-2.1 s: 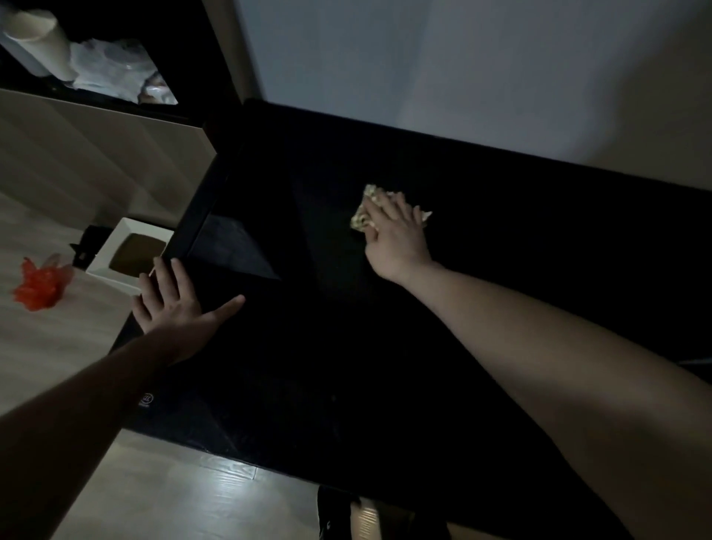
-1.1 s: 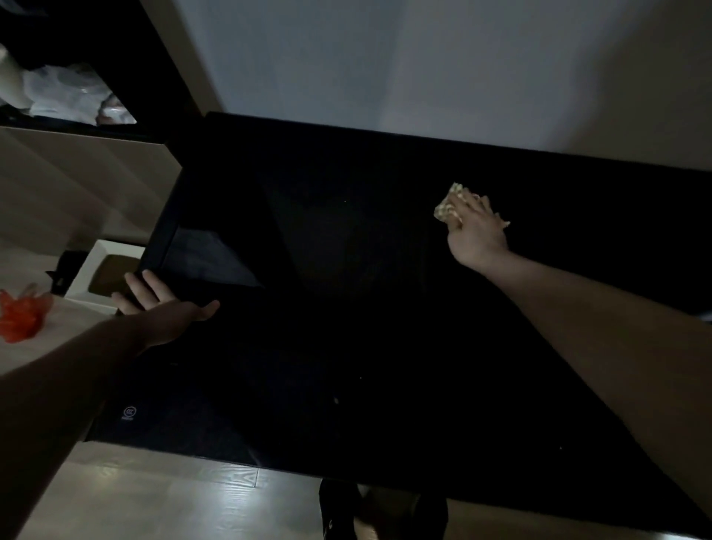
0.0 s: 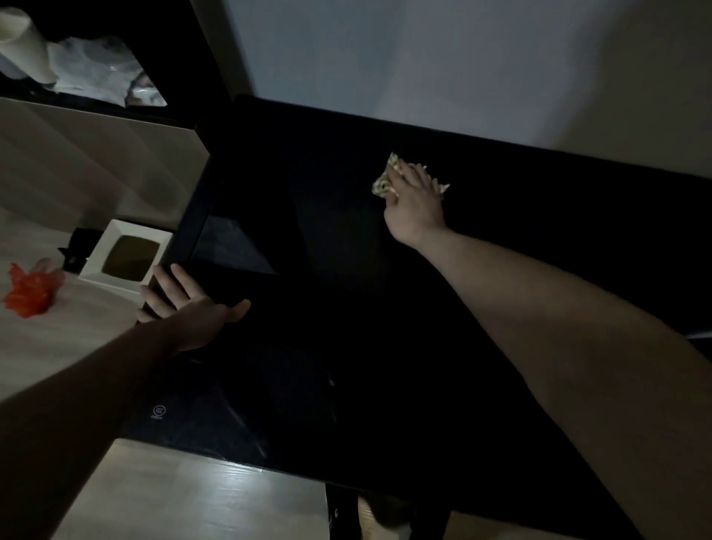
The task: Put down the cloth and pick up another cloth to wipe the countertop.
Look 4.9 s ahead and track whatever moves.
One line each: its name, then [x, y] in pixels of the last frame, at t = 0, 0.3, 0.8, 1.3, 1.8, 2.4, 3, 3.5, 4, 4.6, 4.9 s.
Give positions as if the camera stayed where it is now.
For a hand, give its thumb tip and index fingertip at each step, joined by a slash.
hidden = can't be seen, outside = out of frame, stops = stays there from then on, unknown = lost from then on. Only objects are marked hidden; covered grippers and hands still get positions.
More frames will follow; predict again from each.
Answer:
yellow checkered cloth: [400, 178] [384, 276] [462, 535] [505, 291] [549, 481] outside [529, 258] [511, 475] [506, 250] [514, 405] [554, 219]
left hand: [250, 294]/[174, 272] [251, 293]/[177, 271] [247, 299]/[174, 270] [342, 336]/[319, 291] [436, 379]/[412, 334] stops
right hand: [393, 193]/[390, 166] [388, 300]/[366, 265] outside [506, 318]/[499, 284] [571, 497]/[540, 458] outside [533, 274]/[528, 242] [525, 487]/[499, 463] [506, 270]/[505, 235] [533, 417]/[504, 387] [561, 244]/[557, 212]

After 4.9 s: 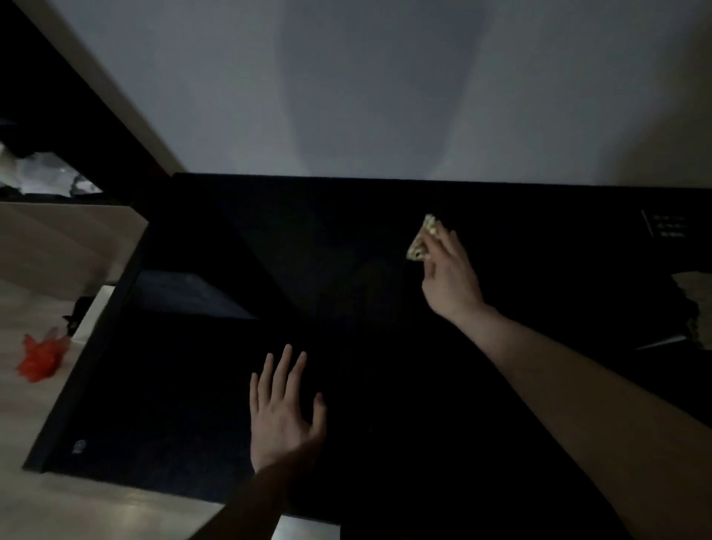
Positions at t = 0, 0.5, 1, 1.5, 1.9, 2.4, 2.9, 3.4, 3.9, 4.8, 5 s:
yellow checkered cloth: [424, 239] [392, 402] [512, 269] [462, 300] [477, 409] [508, 258] [478, 419] [431, 276] [489, 497] [532, 415] [561, 492]
left hand: [320, 395]/[303, 354] [318, 396]/[302, 355] [417, 368]/[371, 317] [428, 375]/[372, 315] [420, 375]/[370, 316] [411, 376]/[372, 316] [407, 377]/[375, 315] [402, 383]/[372, 316] [411, 380]/[372, 316] stops
right hand: [432, 261]/[427, 233] [409, 423]/[378, 387] [532, 292]/[510, 263] [468, 328]/[451, 296] [500, 423]/[461, 392] [494, 278]/[494, 251] [500, 424]/[462, 403] [440, 291]/[422, 264] [510, 469]/[475, 445] [543, 439]/[514, 395] [573, 513]/[537, 488]

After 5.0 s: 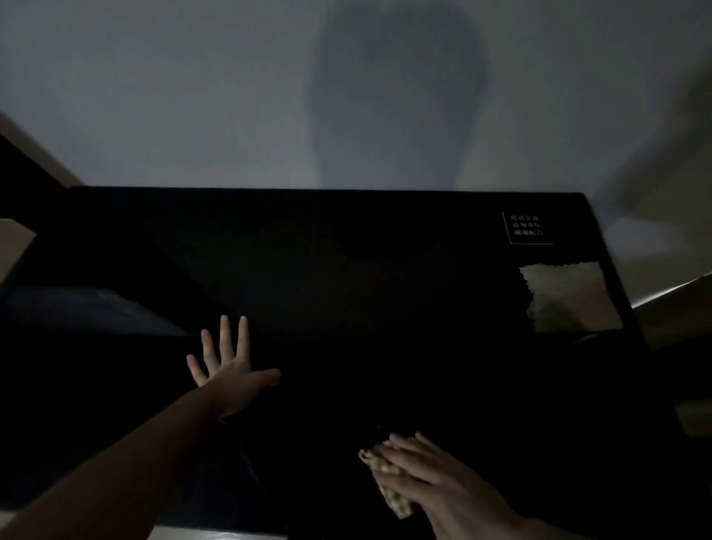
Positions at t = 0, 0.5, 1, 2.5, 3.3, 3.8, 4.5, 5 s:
yellow checkered cloth: [389, 477] [462, 233] [409, 471] [601, 382] [470, 286] [422, 526] [369, 325] [424, 505]
left hand: [282, 376]/[246, 318] [281, 376]/[245, 319] [281, 375]/[245, 319] [354, 399]/[314, 335] [358, 403]/[316, 335] [360, 403]/[315, 334] [343, 403]/[316, 334] [339, 405]/[316, 334]
right hand: [398, 496]/[367, 474] [461, 250]/[462, 225] [425, 487]/[393, 456] [590, 412]/[590, 378] [479, 302]/[472, 270] outside/[399, 511] [380, 343]/[364, 316] [452, 500]/[409, 493]

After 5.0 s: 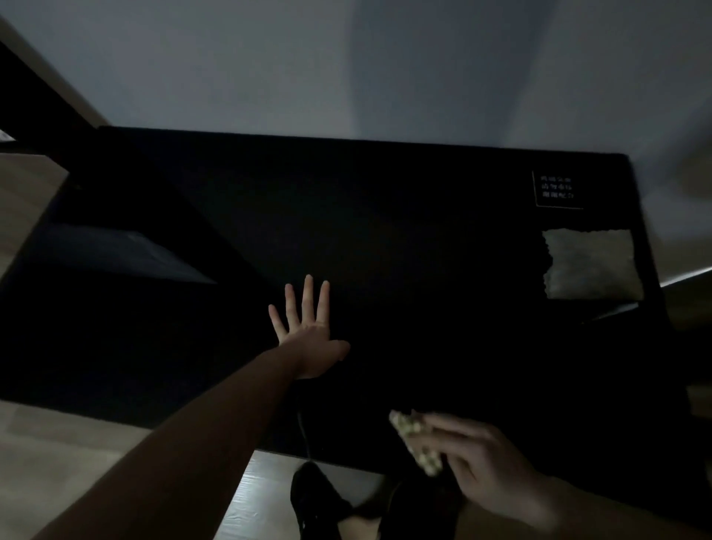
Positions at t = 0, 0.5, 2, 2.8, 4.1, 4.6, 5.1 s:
yellow checkered cloth: [417, 441] [313, 215] [357, 351] [554, 341] [474, 415] [639, 345] [382, 385]
left hand: [346, 349]/[327, 282] [349, 350]/[327, 282] [310, 356]/[325, 285] [343, 365]/[327, 288] [320, 388]/[327, 338] [309, 409]/[333, 349] [296, 413]/[322, 357]
right hand: [444, 440]/[404, 429] [335, 225]/[305, 204] [377, 375]/[344, 332] [535, 364]/[546, 335] [450, 445]/[470, 395] [630, 379]/[656, 336] [377, 418]/[375, 361]

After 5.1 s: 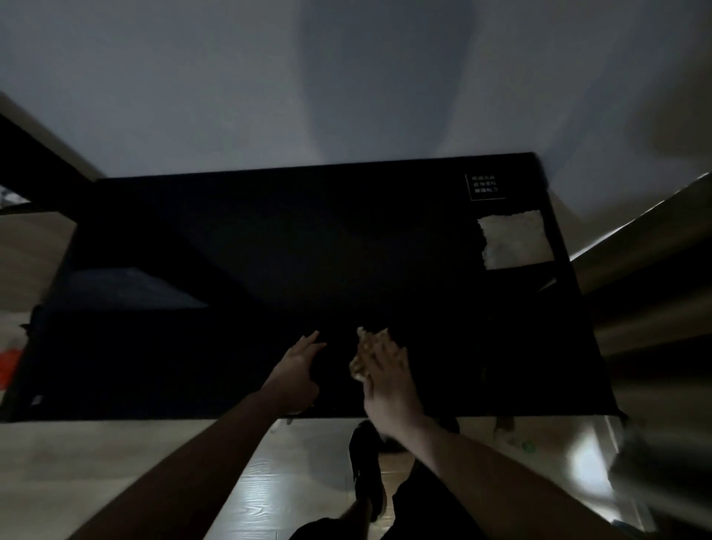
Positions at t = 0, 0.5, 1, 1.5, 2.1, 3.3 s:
yellow checkered cloth: [373, 353] [380, 411] [386, 375] [402, 372] [431, 341] [528, 223]
left hand: [311, 384]/[323, 340] [321, 444]/[331, 396] [341, 411]/[338, 362] [386, 366]/[388, 357] [413, 327]/[408, 318] [513, 228]/[510, 217]
right hand: [372, 378]/[364, 336] [400, 402]/[399, 377] [406, 380]/[407, 382] [441, 370]/[441, 336] [452, 328]/[457, 332] [538, 224]/[537, 215]

